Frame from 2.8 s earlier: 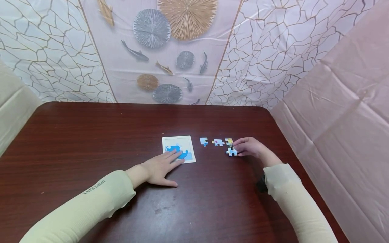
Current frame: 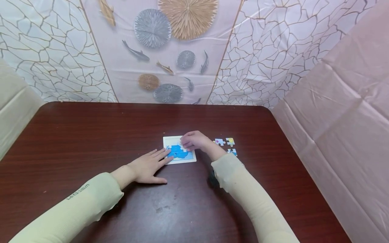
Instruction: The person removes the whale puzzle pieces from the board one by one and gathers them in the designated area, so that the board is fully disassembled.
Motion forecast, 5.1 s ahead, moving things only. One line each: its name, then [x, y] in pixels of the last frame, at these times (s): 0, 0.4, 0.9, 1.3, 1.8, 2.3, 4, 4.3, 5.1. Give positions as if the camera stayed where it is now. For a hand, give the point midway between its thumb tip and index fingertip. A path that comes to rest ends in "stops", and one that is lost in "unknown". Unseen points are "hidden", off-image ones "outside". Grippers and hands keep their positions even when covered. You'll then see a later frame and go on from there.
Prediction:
blue cross-shaped puzzle piece: [179, 148] [179, 149] [178, 148] [179, 148] [179, 148] [180, 146] [215, 147] [219, 151] [220, 153]
right hand: [185, 140] [184, 140] [183, 143] [183, 143] [183, 143] [185, 142] [220, 141] [224, 145] [225, 146]

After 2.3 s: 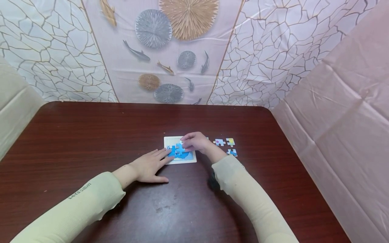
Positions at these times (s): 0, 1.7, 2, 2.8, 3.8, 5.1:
blue cross-shaped puzzle piece: [181, 146] [215, 147] [219, 152] stops
right hand: [185, 142] [220, 142] [224, 145] [225, 146] [201, 141] [178, 143]

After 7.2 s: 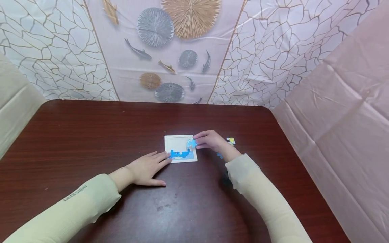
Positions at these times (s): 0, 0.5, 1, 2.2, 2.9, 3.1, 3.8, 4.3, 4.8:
blue puzzle piece with whale head: [191, 144] [204, 143] [211, 148] [209, 150] stops
right hand: [198, 140] [210, 139] [218, 142] [216, 141] [211, 140] [205, 141] [194, 143] stops

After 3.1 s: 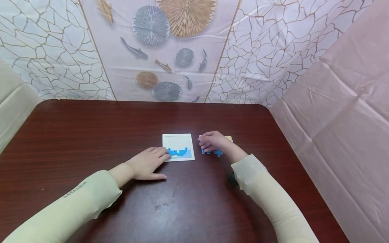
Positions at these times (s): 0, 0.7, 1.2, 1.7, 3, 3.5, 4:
left hand: [174, 166] [182, 170] unknown
right hand: [203, 139] [191, 142] [190, 143] [190, 143] [189, 146] [189, 148] [195, 147]

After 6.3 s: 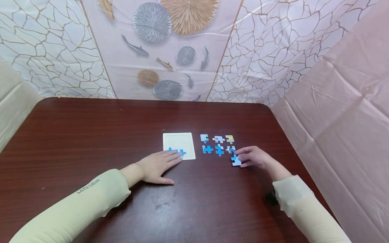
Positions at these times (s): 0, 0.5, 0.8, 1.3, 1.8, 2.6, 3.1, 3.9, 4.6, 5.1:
left hand: [183, 169] [182, 169] [183, 169] [184, 167] [177, 166] [172, 168] [172, 169] unknown
right hand: [239, 154] [239, 155] [239, 154] [228, 147] [210, 143] [189, 144] [186, 146] [185, 148] [185, 147] [192, 146]

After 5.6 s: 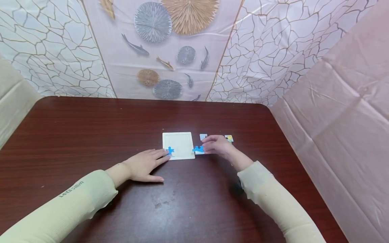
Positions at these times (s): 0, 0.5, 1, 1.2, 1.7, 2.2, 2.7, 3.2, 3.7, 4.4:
blue puzzle piece with whale belly: [199, 150] [210, 152] [218, 156] [220, 158] [220, 161] [220, 161] [220, 161] [220, 161] hidden hidden
right hand: [206, 145] [217, 146] [225, 151] [227, 153] [227, 154] [228, 151] [218, 146] [192, 143] [180, 144] [177, 146]

